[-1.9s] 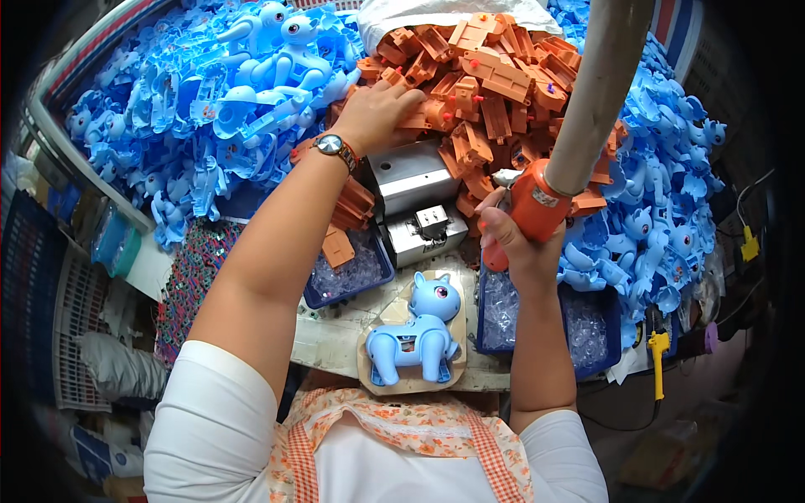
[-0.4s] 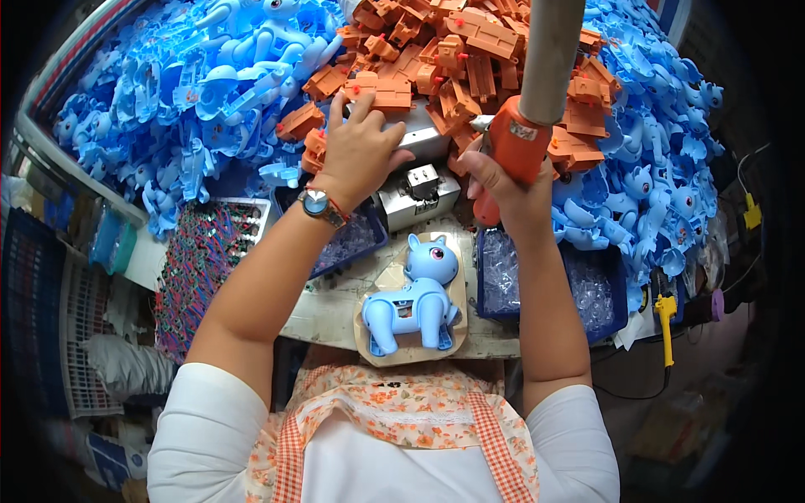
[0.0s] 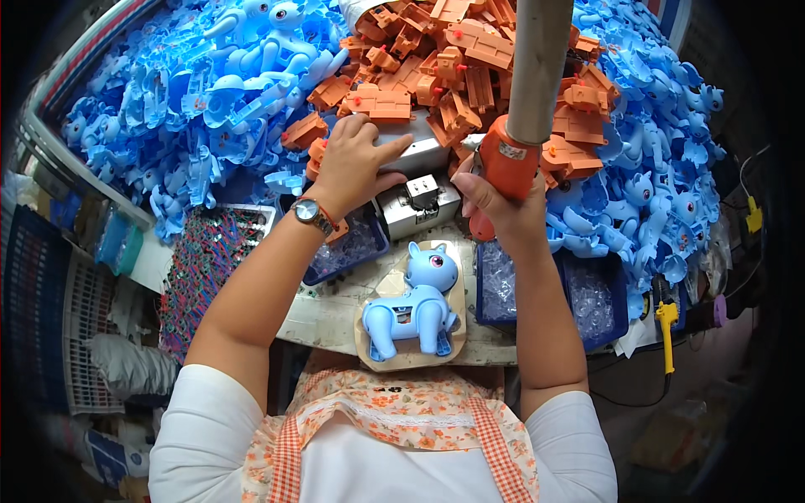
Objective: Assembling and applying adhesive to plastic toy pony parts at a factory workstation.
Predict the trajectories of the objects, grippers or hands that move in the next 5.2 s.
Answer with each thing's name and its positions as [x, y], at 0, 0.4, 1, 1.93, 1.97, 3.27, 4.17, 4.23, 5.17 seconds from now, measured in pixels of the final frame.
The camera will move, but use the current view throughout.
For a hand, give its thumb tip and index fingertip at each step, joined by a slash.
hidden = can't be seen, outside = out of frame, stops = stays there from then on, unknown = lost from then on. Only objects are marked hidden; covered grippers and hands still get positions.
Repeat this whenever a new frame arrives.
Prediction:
orange electric screwdriver: [507, 163] [505, 158] [493, 142] [370, 126] [370, 126] [370, 126] [424, 119] [435, 118] [492, 130]
silver and black screw feeder: [415, 174] [415, 177] [413, 176] [414, 177] [413, 177] [406, 190] [412, 188] [410, 185] [406, 169]
left hand: [400, 178]/[411, 142] [416, 175]/[413, 143] [423, 168]/[418, 140] [388, 186]/[408, 141] [389, 187]/[407, 141] [392, 172]/[408, 144] [385, 183]/[404, 149] [381, 186]/[402, 151] [401, 255]/[404, 242]
right hand: [456, 180]/[466, 168] [455, 173]/[463, 164] [448, 142]/[458, 131] [444, 221]/[439, 184] [443, 221]/[435, 183] [437, 206]/[421, 173] [400, 145]/[408, 72] [408, 144]/[413, 78] [456, 128]/[464, 117]

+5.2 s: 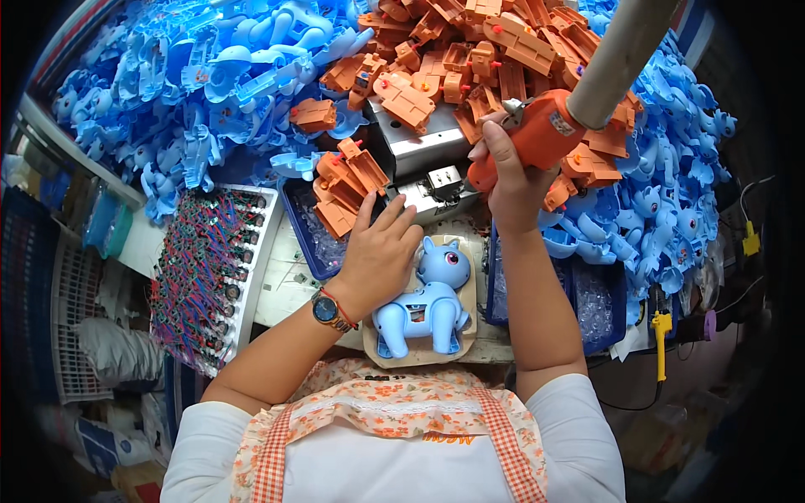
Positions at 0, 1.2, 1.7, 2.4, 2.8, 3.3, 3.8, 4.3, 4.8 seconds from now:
orange electric screwdriver: [535, 136] [530, 183] [522, 205] [441, 200] [445, 193] [461, 205] [458, 210] [476, 211] [502, 142]
left hand: [410, 248]/[413, 236] [382, 340]/[394, 302] [383, 338]/[396, 302] [386, 340]/[401, 302] [382, 330]/[395, 287] [429, 296]/[428, 287] [378, 330]/[389, 295] [388, 335]/[391, 295] [387, 336]/[388, 296]
right hand: [487, 125]/[495, 113] [477, 208]/[483, 159] [466, 224]/[476, 189] [403, 237]/[410, 203] [423, 233]/[425, 182] [451, 232]/[439, 161] [411, 233]/[422, 192] [440, 228]/[443, 189] [463, 134]/[472, 131]

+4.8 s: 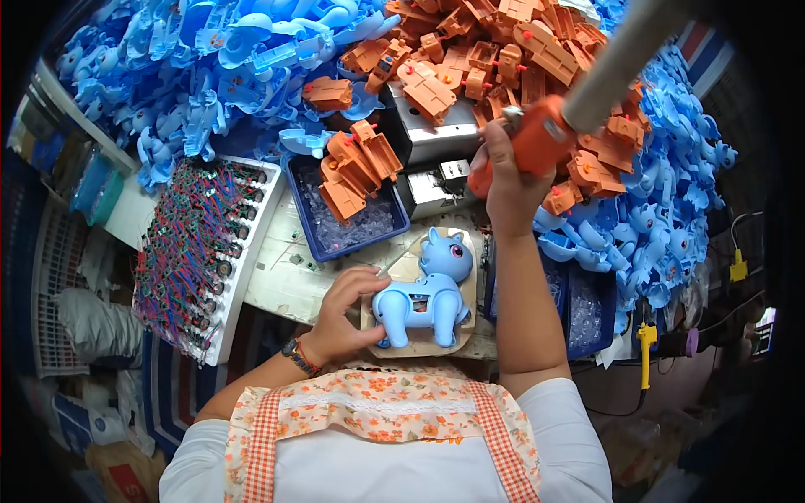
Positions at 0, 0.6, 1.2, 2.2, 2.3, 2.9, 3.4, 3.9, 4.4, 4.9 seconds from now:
orange electric screwdriver: [531, 142] [587, 257] [536, 285] [532, 147] [528, 137] [484, 171] [391, 212] [546, 146] [550, 150] [547, 154]
left hand: [382, 326]/[388, 284] [380, 324]/[383, 285] [382, 323]/[387, 283] [384, 323]/[388, 283] [383, 323]/[387, 283] [388, 322]/[384, 268] [387, 325]/[389, 283] stops
right hand: [488, 130]/[495, 129] [549, 277]/[536, 217] [486, 313]/[499, 247] [494, 127]/[497, 126] [489, 129]/[495, 126] [419, 180]/[422, 150] [328, 244]/[346, 212] [494, 125]/[494, 126] [515, 124]/[514, 126] [516, 128]/[510, 129]

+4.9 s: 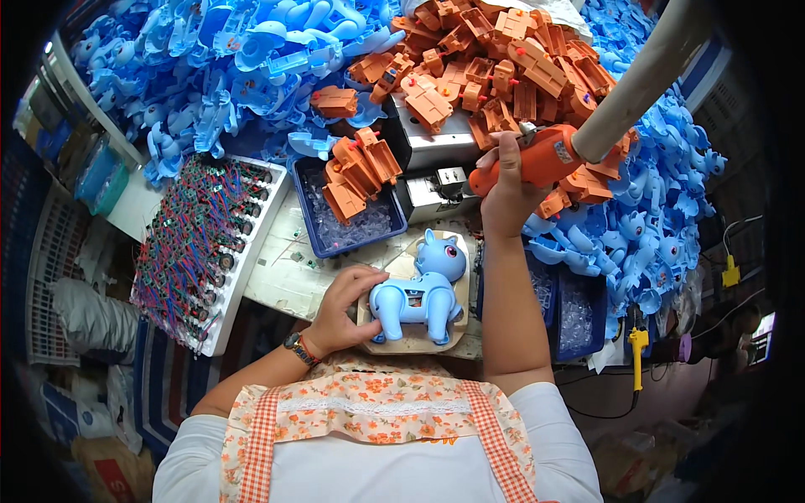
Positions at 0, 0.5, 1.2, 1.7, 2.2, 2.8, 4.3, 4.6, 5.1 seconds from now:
orange electric screwdriver: [535, 160] [530, 158] [516, 146] [494, 179] [392, 236] [547, 166] [528, 145] [498, 148] [504, 135]
assembled blue toy pony: [419, 294] [419, 294] [418, 294] [417, 295] [406, 309] [421, 293] stops
right hand: [506, 135]/[501, 137] [498, 136]/[501, 137] [478, 137]/[482, 137] [444, 184]/[436, 156] [337, 279]/[352, 239] [497, 165]/[498, 139] [479, 178]/[496, 153] [480, 216]/[494, 182] [502, 293]/[503, 283]

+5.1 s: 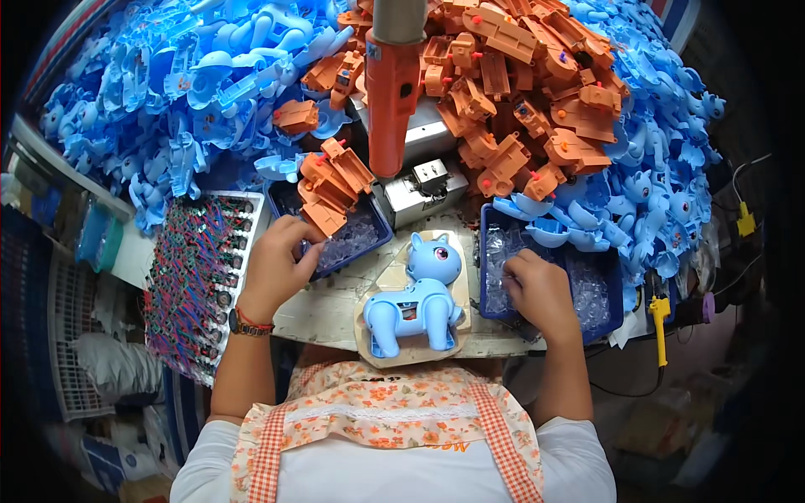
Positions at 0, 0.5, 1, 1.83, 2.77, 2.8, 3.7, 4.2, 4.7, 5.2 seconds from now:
assembled blue toy pony: [415, 303] [415, 303] [415, 303] [416, 304] [420, 293] [420, 293] [366, 271] [369, 259] [373, 276] [370, 343]
small clear plastic piece: hidden [404, 284] [413, 287] [412, 299] hidden hidden hidden hidden hidden hidden
small clear plastic piece: hidden [534, 259] [500, 275] [424, 299] [415, 311] [414, 311] [395, 296] hidden hidden hidden
left hand: [315, 246]/[313, 243] [387, 295]/[393, 267] [409, 297]/[416, 275] [404, 304]/[406, 295] [407, 343]/[407, 307] [408, 343]/[407, 307] [358, 294]/[368, 268] [371, 289]/[379, 267] [351, 310]/[362, 271] [369, 363]/[343, 296]
right hand: [508, 283]/[508, 273] [538, 259]/[528, 237] [506, 263]/[482, 253] [424, 307]/[427, 293] [422, 323]/[426, 310] [422, 323]/[424, 310] [401, 311]/[415, 287] [384, 305]/[404, 303] [386, 317]/[407, 260] [426, 393]/[450, 258]

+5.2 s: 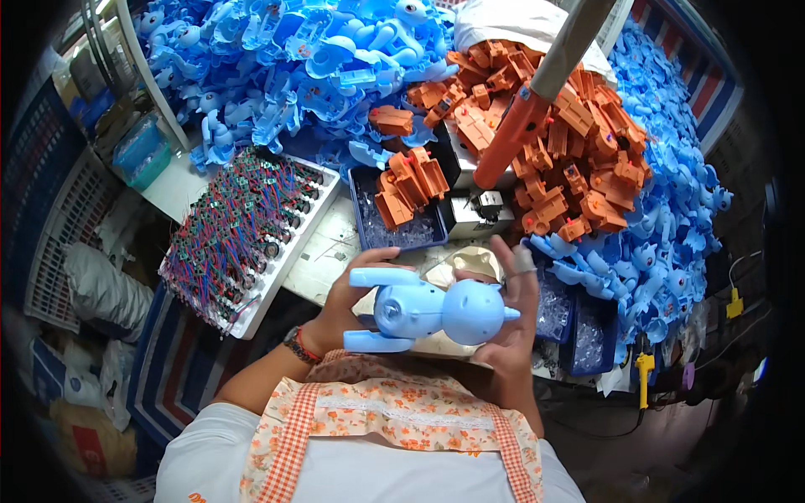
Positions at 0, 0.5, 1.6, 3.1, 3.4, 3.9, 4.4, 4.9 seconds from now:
assembled blue toy pony: [425, 309] [386, 319] hidden hidden hidden hidden hidden hidden
blue pony half shell: hidden hidden [383, 60] [463, 290] [481, 298] stops
orange plastic gearbox: [428, 172] [428, 172] [428, 172] [425, 182] [453, 280] [448, 289] [446, 298] [452, 311]
left hand: [404, 339]/[405, 269] [366, 337]/[360, 290] [281, 387]/[270, 369] [413, 191]/[422, 187] [432, 299]/[434, 284] [429, 291]/[434, 275] [432, 306]/[433, 284] [435, 321]/[442, 296]
right hand: [466, 362]/[506, 254] [419, 358]/[422, 304] [394, 68]/[401, 61] [447, 341]/[456, 324] [470, 290]/[474, 257] [464, 300]/[477, 265] [465, 302]/[482, 299] [467, 326]/[478, 298]

